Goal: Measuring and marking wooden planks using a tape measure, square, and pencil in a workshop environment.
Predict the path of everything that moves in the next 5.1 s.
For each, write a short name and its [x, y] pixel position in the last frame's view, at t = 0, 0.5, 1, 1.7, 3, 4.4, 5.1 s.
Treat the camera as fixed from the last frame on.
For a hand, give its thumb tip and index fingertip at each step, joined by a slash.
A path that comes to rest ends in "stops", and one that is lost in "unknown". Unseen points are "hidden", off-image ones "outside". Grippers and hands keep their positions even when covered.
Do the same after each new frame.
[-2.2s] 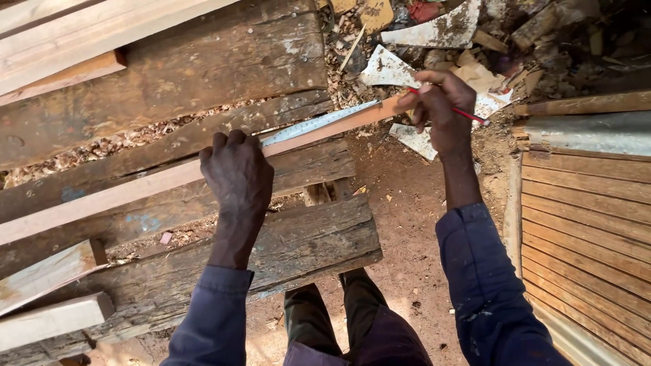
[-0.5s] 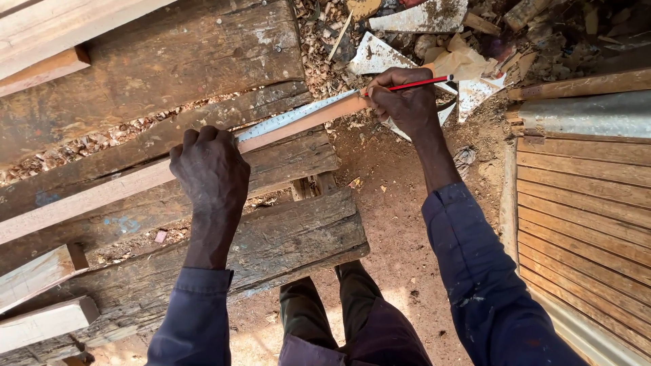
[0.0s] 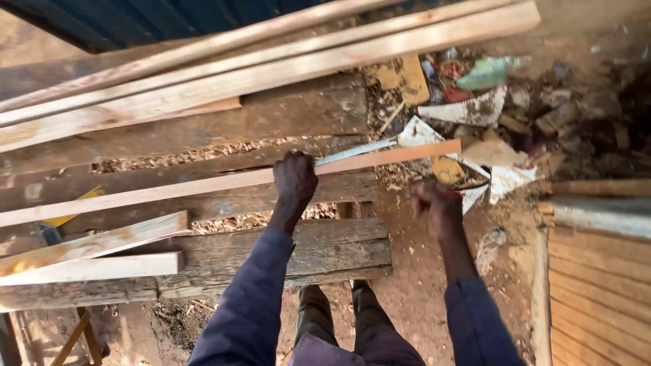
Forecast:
red pencil: [439, 193] [376, 277] [268, 138] [235, 142] hidden [257, 194] [200, 229]
black tape measure: [303, 167] [296, 300] [191, 300] [57, 262] [40, 254] hidden hidden
shorter pale wooden strip with angled end: [168, 113] [168, 113] [168, 113] [177, 141] [195, 187] [317, 156] [283, 175]
left hand: [305, 170]/[310, 172] [310, 275]/[300, 295] [196, 267]/[203, 276] [63, 231]/[86, 235] [45, 211]/[73, 211] [116, 231]/[93, 209] [95, 240]/[88, 213]
right hand: [419, 189]/[413, 197] [348, 270]/[345, 283] [244, 132]/[250, 130] [233, 146]/[234, 128] [199, 265]/[215, 262] [225, 168]/[232, 174] [183, 211]/[186, 216]

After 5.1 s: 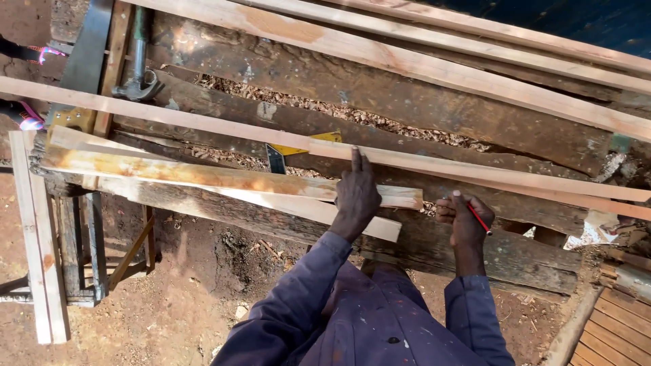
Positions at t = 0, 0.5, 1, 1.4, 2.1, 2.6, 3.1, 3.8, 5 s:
red pencil: [476, 215] [403, 165] [412, 148] [379, 110] [387, 109] [387, 111] [389, 110] [413, 121] [351, 195]
try square with yellow blade: [290, 148] [290, 148] [290, 148] [290, 148] [290, 148] [290, 148] [288, 148] [252, 120] [266, 163]
shorter pale wooden strip with angled end: [483, 174] [453, 156] [467, 149] [438, 109] [435, 105] [434, 107] [436, 108] [446, 110] [402, 185]
left hand: [373, 190]/[363, 159] [355, 175]/[355, 157] [365, 165]/[354, 134] [347, 122]/[334, 94] [264, 62]/[236, 53] [292, 158]/[265, 151] [286, 162]/[274, 159] [234, 126]/[243, 131] [261, 177]/[267, 181]
right hand: [455, 190]/[451, 195] [378, 149]/[384, 132] [394, 141]/[392, 129] [375, 104]/[371, 85] [383, 98]/[378, 78] [380, 104]/[377, 86] [382, 104]/[379, 88] [395, 112]/[393, 89] [341, 188]/[332, 174]

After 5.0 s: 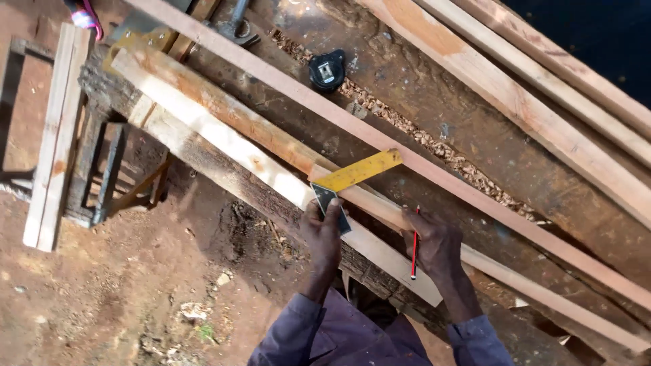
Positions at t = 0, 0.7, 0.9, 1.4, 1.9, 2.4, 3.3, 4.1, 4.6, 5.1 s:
red pencil: [416, 246] [417, 240] [414, 241] [417, 240] [409, 243] [409, 220] [315, 150] [333, 114] [443, 258] [478, 266]
try square with yellow blade: [343, 180] [321, 177] [324, 176] [321, 179] [316, 173] [312, 174] [307, 183] [315, 171] [320, 172] [298, 165]
shorter pale wooden strip with angled end: [483, 263] [476, 259] [470, 255] [478, 259] [474, 260] [426, 264] [408, 249] [421, 247] [484, 266] [512, 267]
left hand: [334, 196]/[337, 200] [323, 190]/[320, 202] [312, 194]/[311, 191] [311, 190]/[314, 188] [310, 184]/[313, 188] [306, 179]/[308, 186] [302, 175]/[303, 190] [306, 179]/[309, 187] [317, 183]/[320, 192] [293, 182]/[296, 192]
right hand: [406, 232]/[404, 214] [400, 231]/[400, 212] [393, 228]/[398, 209] [399, 226]/[399, 206] [396, 226]/[398, 209] [382, 204]/[385, 179] [296, 170]/[299, 168] [313, 138]/[315, 136] [421, 252]/[437, 226] [471, 252]/[474, 231]

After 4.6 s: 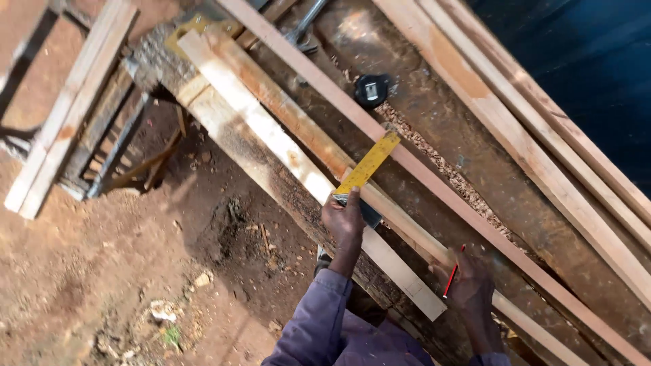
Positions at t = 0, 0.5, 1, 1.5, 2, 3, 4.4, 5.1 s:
red pencil: [453, 274] [479, 287] [439, 276] [435, 250] [371, 86] [378, 289] [401, 229] [387, 218]
black tape measure: [371, 90] [371, 90] [371, 90] [371, 90] [368, 86] [328, 263] [297, 120] [298, 122]
try square with yellow blade: [355, 181] [342, 166] [285, 195] [282, 108] [259, 69] stops
shorter pale wooden strip with angled end: [483, 289] [515, 300] [500, 303] [465, 272] [429, 244] stops
left hand: [353, 189]/[352, 198] [341, 182]/[340, 192] [284, 212]/[285, 216] [270, 111]/[270, 125] [253, 62]/[228, 67] [341, 257]/[350, 246] [304, 123]/[292, 131] [310, 124]/[303, 131]
right hand: [432, 267]/[450, 245] [474, 274]/[479, 255] [437, 266]/[443, 250] [415, 236]/[438, 221] [350, 89]/[391, 77] [355, 258]/[356, 252] [388, 199]/[393, 198] [379, 191]/[381, 191]

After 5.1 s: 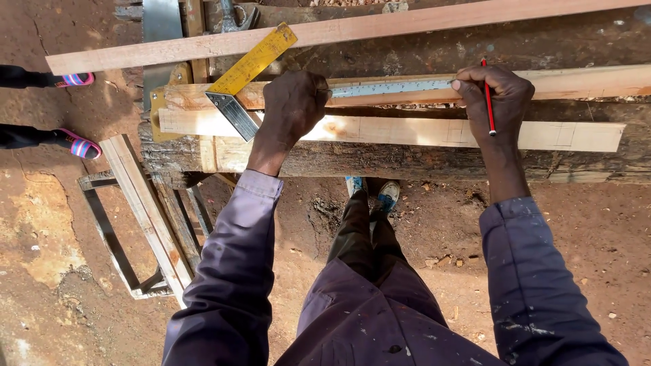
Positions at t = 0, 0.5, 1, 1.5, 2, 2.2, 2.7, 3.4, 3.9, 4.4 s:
red pencil: [488, 99] [489, 101] [514, 92] [536, 74] [520, 80] [520, 81] [520, 80] [538, 144] [455, 105] [444, 57]
black tape measure: [313, 95] [315, 94] [312, 91] [316, 91] [318, 91] [317, 92] [319, 91] [312, 89] [306, 95] [289, 197]
left hand: [325, 85]/[325, 98] [325, 88]/[323, 99] [324, 89]/[325, 100] [324, 87]/[319, 103] [323, 85]/[319, 104] [324, 85]/[317, 105] [320, 94]/[323, 102] [318, 97]/[316, 100] [324, 102]/[321, 98] [304, 173]/[312, 179]
right hand: [454, 79]/[456, 78] [453, 80]/[456, 77] [481, 70]/[484, 59] [494, 76]/[483, 76] [476, 85]/[470, 81] [476, 85]/[469, 82] [475, 84]/[471, 80] [496, 136]/[487, 135] [422, 135]/[417, 147] [437, 78]/[431, 91]

